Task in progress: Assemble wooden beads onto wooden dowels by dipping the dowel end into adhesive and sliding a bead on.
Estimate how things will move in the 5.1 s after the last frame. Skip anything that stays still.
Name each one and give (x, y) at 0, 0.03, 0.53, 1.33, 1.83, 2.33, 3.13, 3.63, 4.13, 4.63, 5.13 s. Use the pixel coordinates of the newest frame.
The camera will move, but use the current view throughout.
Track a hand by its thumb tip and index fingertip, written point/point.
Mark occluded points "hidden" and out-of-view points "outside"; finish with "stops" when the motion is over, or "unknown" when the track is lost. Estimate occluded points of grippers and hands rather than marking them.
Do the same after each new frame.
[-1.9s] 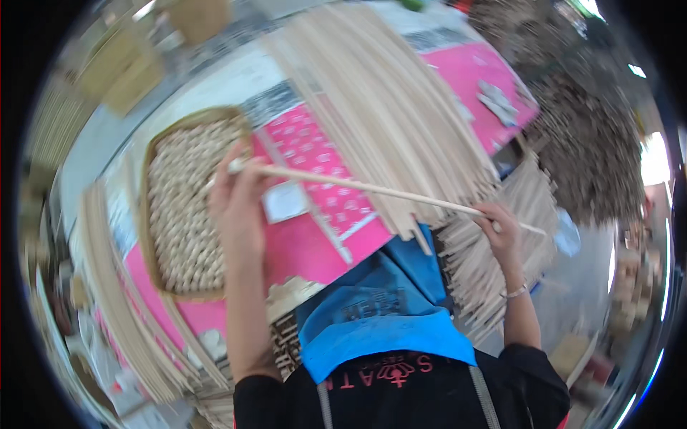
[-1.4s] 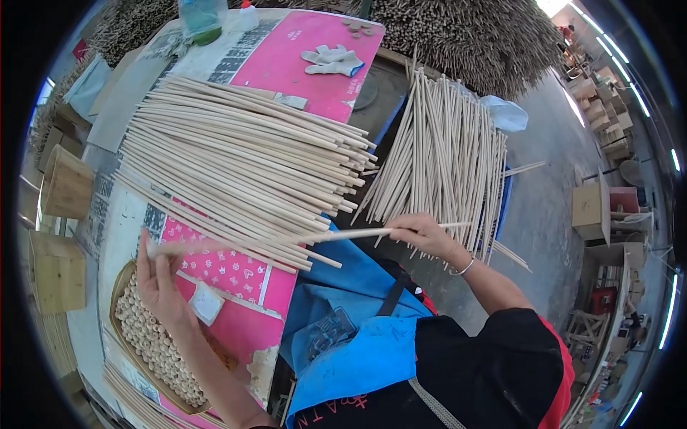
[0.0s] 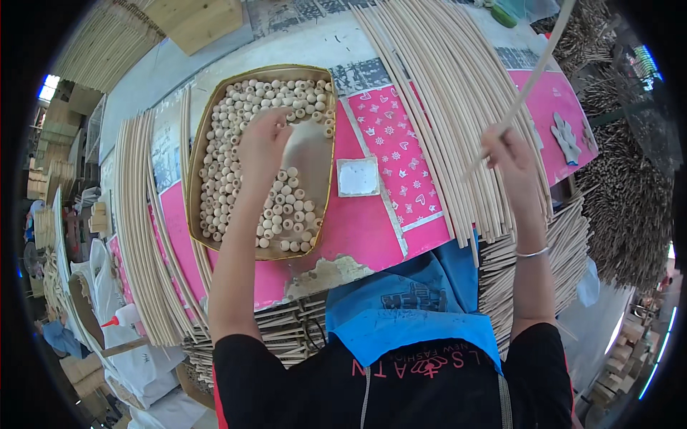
long wooden dowel: (529, 86) (525, 84) (441, 69) (440, 79) (469, 74) (485, 100) (500, 116) (501, 179) (483, 223) (564, 260) hidden
round wooden bead: hidden hidden hidden (310, 175) (321, 174) (351, 170) (355, 176) (354, 155) (348, 124) hidden hidden
left hand: (287, 129)/(286, 113) (289, 126)/(288, 112) (302, 117)/(298, 114) (309, 178)/(304, 161) (318, 179)/(314, 159) (349, 176)/(345, 152) (354, 178)/(356, 156) (377, 156)/(367, 130) (325, 120)/(336, 106) (441, 141)/(441, 122) (315, 162)/(317, 142)
right hand: (502, 137)/(494, 136) (483, 138)/(476, 137) (376, 149)/(380, 145) (372, 149)/(375, 145) (392, 132)/(388, 133) (426, 123)/(410, 123) (422, 144)/(410, 144) (456, 197)/(456, 179) (518, 260)/(522, 253) (543, 291)/(542, 289) (525, 192)/(528, 185)

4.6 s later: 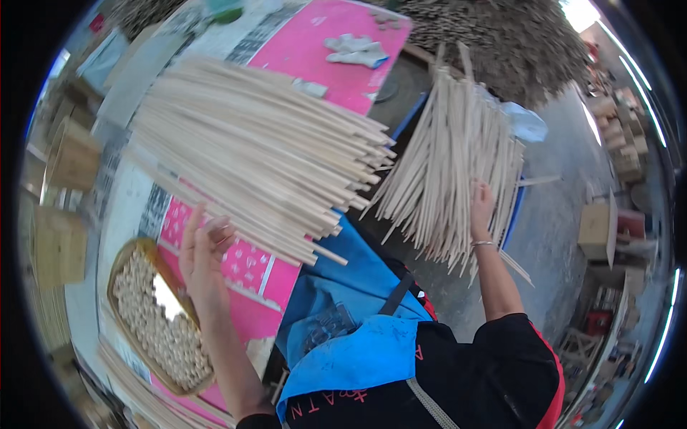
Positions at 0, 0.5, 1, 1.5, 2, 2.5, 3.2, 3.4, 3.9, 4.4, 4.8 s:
long wooden dowel: hidden hidden hidden (147, 203) (150, 220) (154, 206) (131, 226) (134, 222) (156, 199) (233, 211) (284, 231)
round wooden bead: hidden hidden hidden hidden (186, 314) (186, 308) (187, 290) (188, 291) (193, 295) (169, 282) (148, 284)
left hand: (199, 229)/(198, 203) (171, 308)/(165, 291) (154, 289)/(147, 280) (154, 272)/(150, 267) (187, 317)/(181, 304) (187, 313)/(182, 303) (189, 295)/(184, 282) (191, 295)/(185, 283) (195, 299)/(187, 286) (173, 278)/(161, 264) (153, 278)/(146, 261)
right hand: (478, 185)/(476, 183) (334, 153)/(334, 142) (296, 144)/(301, 139) (171, 264)/(182, 258) (183, 277)/(190, 270) (183, 277)/(190, 274) (137, 246)/(147, 259) (141, 249)/(152, 262) (156, 261)/(166, 272) (213, 258)/(213, 253) (384, 204)/(381, 191)

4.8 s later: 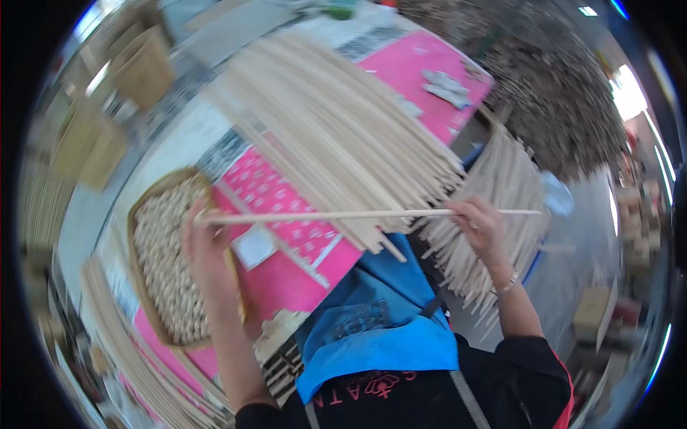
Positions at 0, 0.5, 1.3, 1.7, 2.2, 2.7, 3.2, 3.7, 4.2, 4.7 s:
long wooden dowel: (370, 214) (466, 197) hidden hidden hidden hidden hidden hidden hidden hidden
long wooden dowel: hidden hidden hidden hidden (284, 124) (235, 152) (267, 127) (269, 157) (302, 161) (345, 181)
round wooden bead: hidden hidden hidden hidden hidden (217, 268) (223, 255) (234, 249) (233, 251) (219, 239)
left hand: (203, 218)/(198, 200) (295, 142)/(286, 116) (190, 254)/(185, 236) (175, 248)/(169, 237) (187, 226)/(183, 222) (219, 273)/(213, 259) (224, 259)/(220, 249) (237, 254)/(232, 239) (238, 256)/(233, 239) (234, 236)/(221, 217)
right hand: (449, 219)/(451, 207) (478, 236)/(475, 233) (394, 169)/(395, 162) (394, 161)/(397, 157) (263, 194)/(267, 193) (242, 222)/(245, 213) (244, 181)/(244, 184) (243, 202)/(235, 204) (250, 219)/(246, 222) (291, 205)/(275, 202)

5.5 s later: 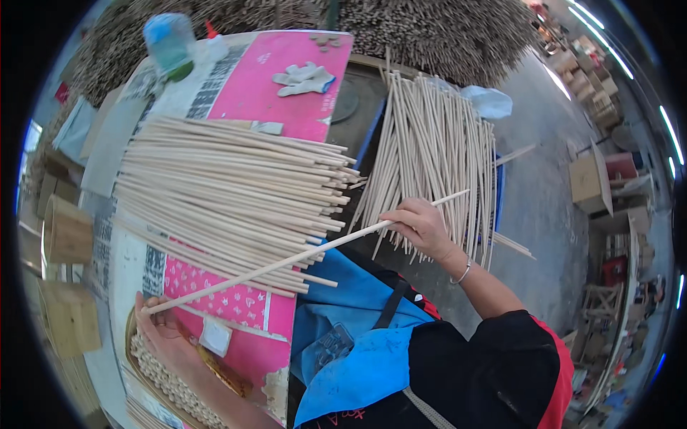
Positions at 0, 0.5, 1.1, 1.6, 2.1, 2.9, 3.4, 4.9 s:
gold tray of wooden beads: (177, 370) (186, 371) (178, 378) (184, 381) (195, 366) stops
small square glue dish: (216, 337) (216, 337) (216, 337) (224, 320) (239, 319) stops
long wooden dowel: (311, 252) (430, 144) hidden hidden hidden hidden hidden hidden
long wooden dowel: hidden hidden hidden hidden hidden hidden (93, 233) (179, 253)
round wooden bead: hidden hidden hidden hidden hidden hidden (203, 345) (216, 362)
left hand: (140, 313)/(137, 294) (220, 225)/(212, 205) (218, 367)/(196, 366) (233, 366)/(217, 358) (215, 357)/(198, 350) (189, 306)/(185, 306) (204, 346)/(196, 341) (216, 366)/(209, 354)
right hand: (390, 229)/(385, 217) (449, 198)/(445, 195) (282, 239)/(262, 222) (247, 318)/(208, 307) (248, 273)/(238, 256) (235, 253)/(238, 246) (172, 290)/(173, 289) (224, 320)/(219, 315)

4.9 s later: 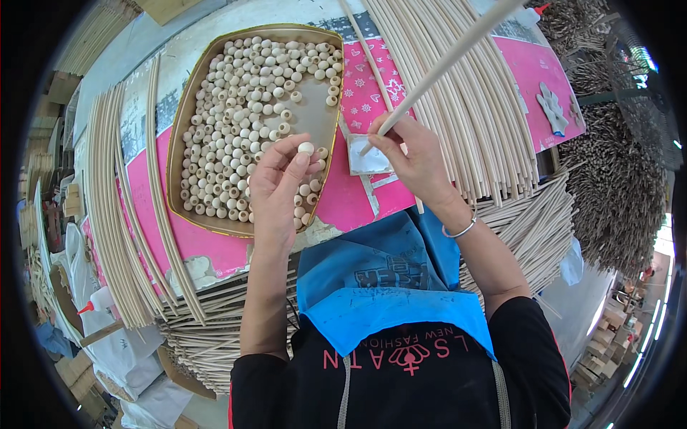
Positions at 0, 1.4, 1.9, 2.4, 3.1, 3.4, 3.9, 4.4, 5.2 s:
long wooden dowel: (445, 62) (500, 96) (510, 113) (516, 176) (496, 230) hidden hidden hidden hidden
round wooden bead: (306, 149) (352, 147) (360, 152) (365, 117) (463, 87) hidden hidden hidden hidden
left hand: (305, 152)/(306, 136) (360, 155)/(359, 133) (362, 161)/(367, 135) (388, 118)/(379, 88) (451, 64)/(452, 66) (511, 150)/(507, 127) (268, 142)/(264, 121) (290, 145)/(291, 128) (308, 158)/(309, 143)
right hand: (376, 137)/(377, 128) (436, 111)/(430, 104) (439, 129)/(435, 119) (478, 194)/(479, 190) (496, 271)/(496, 266) (512, 281)/(509, 276) (520, 183)/(523, 172) (497, 124)/(491, 118) (366, 127)/(368, 124)

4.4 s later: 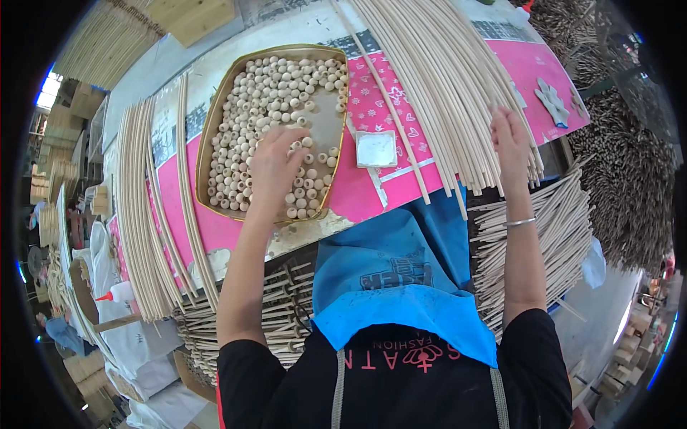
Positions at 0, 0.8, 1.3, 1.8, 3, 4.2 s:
long wooden dowel: hidden (399, 64) (453, 51) (469, 51) (492, 123) (471, 185)
round wooden bead: hidden (319, 153) (323, 142) (342, 134) (351, 117) hidden
left hand: (303, 149)/(304, 134) (318, 156)/(319, 144) (320, 142)/(323, 132) (335, 135)/(342, 126) (360, 118)/(358, 100) (364, 60)/(375, 57)
right hand: (494, 116)/(489, 112) (369, 126)/(371, 124) (397, 95)/(393, 100) (413, 80)/(400, 89) (415, 111)/(403, 108) (504, 229)/(501, 224)

